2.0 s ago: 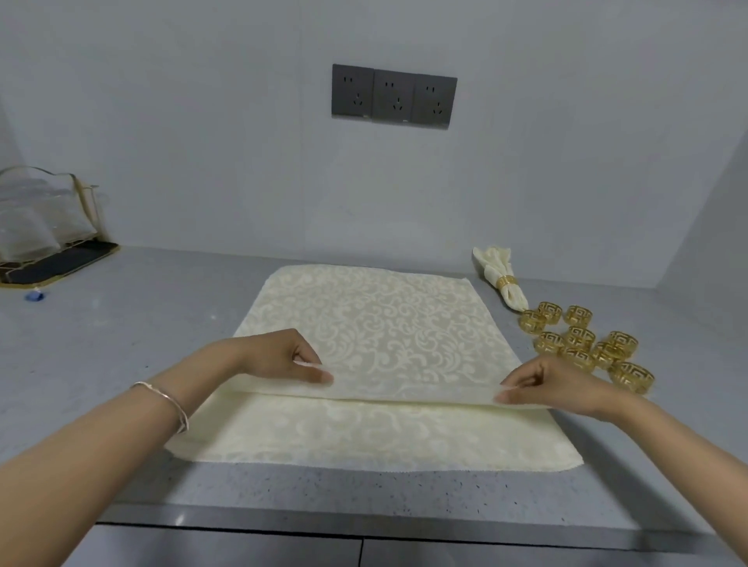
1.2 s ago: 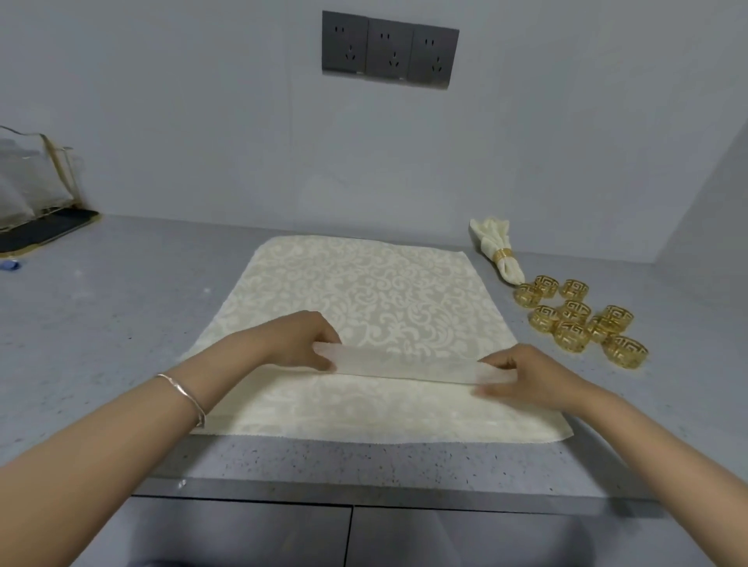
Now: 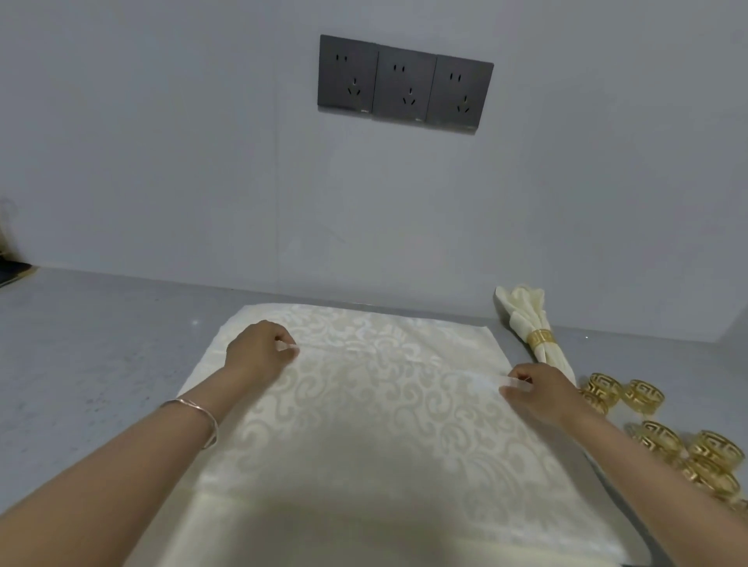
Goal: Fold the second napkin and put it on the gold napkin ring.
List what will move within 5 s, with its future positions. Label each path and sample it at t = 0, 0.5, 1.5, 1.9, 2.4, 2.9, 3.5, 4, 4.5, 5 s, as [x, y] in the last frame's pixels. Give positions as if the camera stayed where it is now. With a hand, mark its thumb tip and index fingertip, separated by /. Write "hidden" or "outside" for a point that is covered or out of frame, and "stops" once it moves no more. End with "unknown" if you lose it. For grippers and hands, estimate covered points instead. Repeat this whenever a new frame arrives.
cream patterned cloth napkin: [397, 427] [400, 428] [397, 447] [396, 446] [385, 471] [365, 490] [343, 478] [330, 495] [384, 527] outside
left hand: [294, 346]/[293, 351] [297, 344]/[292, 319] [273, 430]/[251, 387] [319, 517]/[337, 436] [279, 563]/[319, 478] [277, 440]/[256, 397] [283, 450]/[258, 399] [238, 415]/[208, 371] [288, 501]/[299, 442] [317, 470]/[315, 423]
right hand: [499, 387]/[505, 391] [496, 379]/[502, 359] [531, 472]/[544, 433] [483, 539]/[455, 466] [505, 543]/[466, 497] [405, 422]/[399, 408] [285, 369]/[303, 368] [272, 379]/[276, 380] [398, 535]/[374, 518] outside/[373, 561]

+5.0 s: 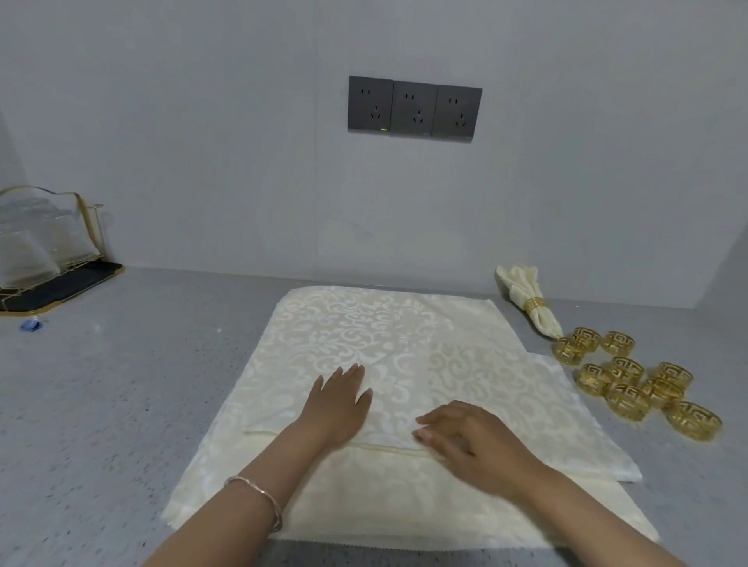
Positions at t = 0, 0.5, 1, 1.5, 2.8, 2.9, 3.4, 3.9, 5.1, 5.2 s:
cream patterned cloth napkin: [432, 395] [436, 389] [436, 389] [461, 405] [448, 401] [448, 403] [451, 418] [449, 419] [425, 392] [423, 390]
left hand: [366, 386]/[361, 360] [371, 383]/[361, 354] [370, 385]/[362, 354] [434, 390]/[414, 356] [432, 383]/[438, 362] [433, 383]/[438, 363] [448, 400]/[435, 366] [442, 396]/[425, 360] [459, 428]/[448, 432] [454, 421]/[445, 429]
right hand: [419, 431]/[411, 432] [377, 373]/[372, 351] [420, 344]/[421, 330] [483, 363]/[495, 337] [440, 430]/[429, 401] [443, 438]/[427, 407] [466, 394]/[461, 368] [538, 449]/[514, 406] [520, 347]/[526, 340] [484, 334]/[489, 326]

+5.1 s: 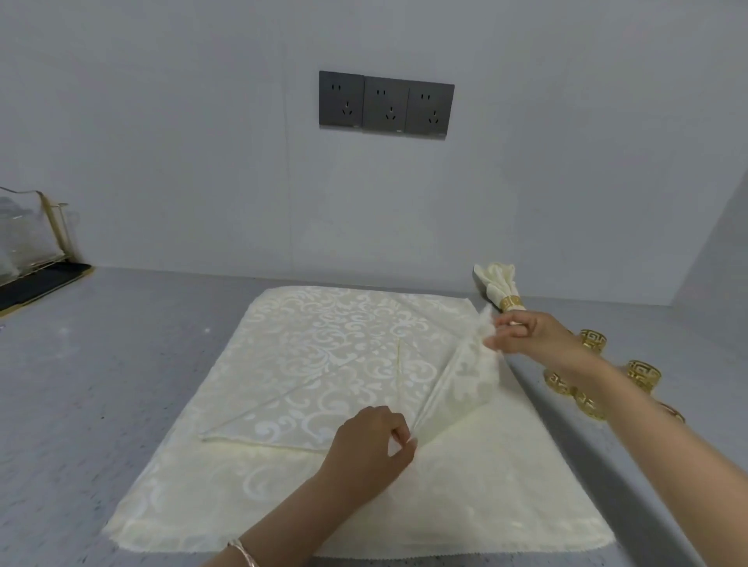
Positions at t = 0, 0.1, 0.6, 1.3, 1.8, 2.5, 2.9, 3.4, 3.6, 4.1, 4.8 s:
cream patterned cloth napkin: [392, 395] [389, 392] [381, 380] [404, 398] [394, 408] [397, 418] [405, 388] [413, 385] [417, 402] [426, 408] [428, 405]
left hand: [421, 432]/[411, 436] [416, 424]/[409, 432] [417, 428]/[404, 405] [414, 449]/[404, 378] [393, 377]/[404, 367] [330, 416]/[369, 403] [365, 399]/[354, 407] [361, 380]/[357, 382] [364, 360]/[364, 359] [412, 394]/[389, 358] [411, 404]/[400, 372]
right hand: [486, 348]/[493, 341] [452, 335]/[457, 326] [407, 357]/[413, 348] [434, 450]/[409, 419] [412, 458]/[401, 410] [452, 454]/[444, 442] [437, 435]/[446, 443] [456, 353]/[452, 343] [463, 374]/[462, 365] [448, 376]/[451, 360] [449, 373]/[447, 357]

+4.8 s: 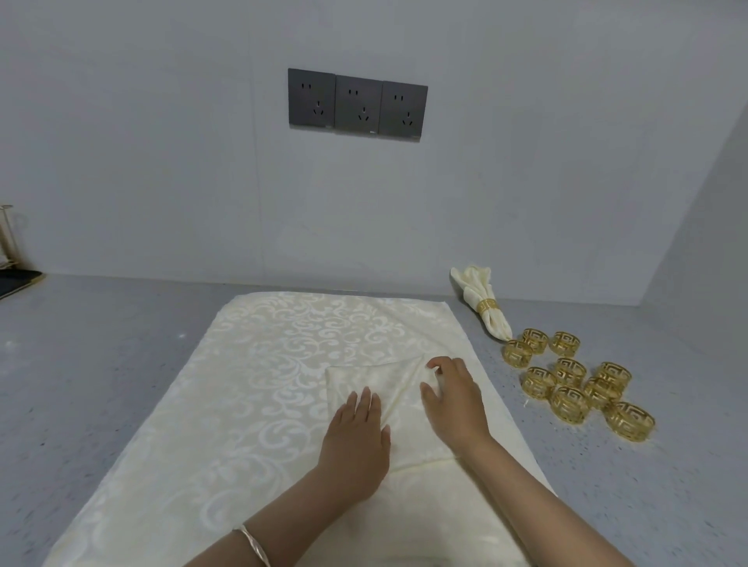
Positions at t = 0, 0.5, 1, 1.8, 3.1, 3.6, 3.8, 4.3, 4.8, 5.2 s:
cream patterned cloth napkin: [403, 415] [403, 426] [404, 419] [393, 400] [418, 430] [426, 433] [428, 434] [421, 427] [421, 410] [420, 409]
left hand: [385, 416]/[374, 382] [404, 435]/[401, 393] [405, 438]/[398, 393] [385, 420]/[398, 392] [414, 402]/[421, 368] [408, 406]/[413, 376] [407, 408]/[415, 377] [403, 490]/[409, 414] [400, 407]/[383, 420] [399, 406]/[402, 381]
right hand: [424, 381]/[423, 364] [402, 387]/[396, 362] [434, 459]/[418, 432] [416, 387]/[433, 398] [418, 388]/[432, 369] [473, 441]/[448, 426] [487, 463]/[466, 440] [454, 478]/[453, 446] [451, 440]/[470, 456] [445, 433]/[435, 403]

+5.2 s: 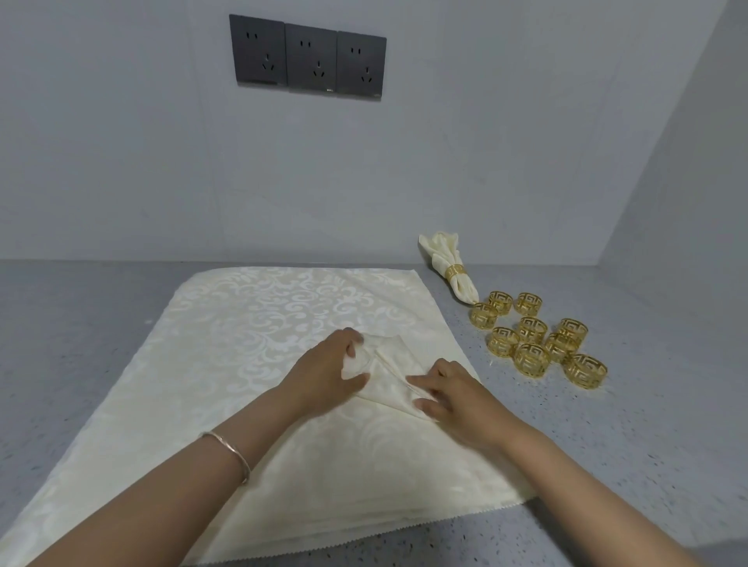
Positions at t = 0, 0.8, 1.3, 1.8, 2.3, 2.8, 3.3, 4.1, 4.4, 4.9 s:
cream patterned cloth napkin: [388, 374] [381, 374] [396, 337] [396, 390] [391, 395] [394, 379] [400, 386] [436, 347] [422, 339] [382, 365]
gold napkin ring: [531, 359] [531, 359] [531, 359] [531, 359] [531, 359] [531, 359] [531, 359] [533, 356] [506, 338] [408, 374]
left hand: [368, 372]/[370, 349] [367, 366]/[389, 355] [374, 351]/[369, 284] [390, 416]/[398, 367] [386, 422]/[395, 373] [372, 363]/[343, 359] [403, 412]/[407, 357] [429, 344]/[419, 337] [417, 339]/[406, 331] [377, 361]/[374, 351]
right hand: [413, 395]/[403, 368] [426, 444]/[401, 398] [413, 352]/[407, 350] [405, 382]/[400, 392] [414, 420]/[405, 410] [414, 394]/[426, 388] [404, 385]/[432, 376] [519, 362]/[530, 324] [494, 328]/[503, 316] [422, 396]/[419, 363]

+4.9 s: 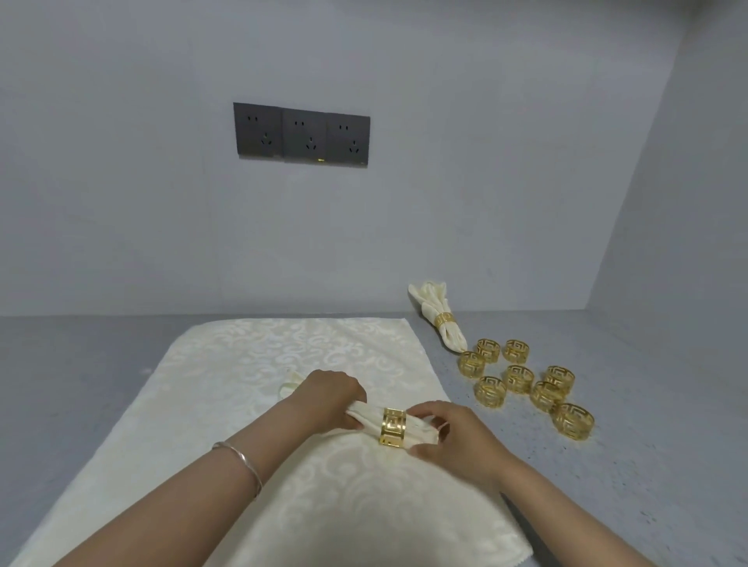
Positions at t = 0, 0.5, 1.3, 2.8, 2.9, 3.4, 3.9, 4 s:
cream patterned cloth napkin: [368, 419] [370, 420] [388, 413] [469, 284] [476, 279] [473, 316] [469, 316] [468, 311]
gold napkin ring: [393, 428] [383, 422] [389, 407] [470, 289] [476, 282] [474, 320] stops
left hand: [363, 414]/[361, 403] [383, 438]/[387, 409] [369, 378]/[352, 404] [447, 281]/[449, 286] [454, 293]/[444, 290] [461, 331]/[451, 308] [457, 334]/[447, 309] [448, 345]/[439, 319]
right hand: [408, 451]/[404, 416] [413, 433]/[414, 432] [400, 380]/[411, 400] [460, 290]/[468, 291] [464, 282]/[469, 290] [463, 321]/[473, 328] [462, 315]/[477, 308] [460, 313]/[469, 302]

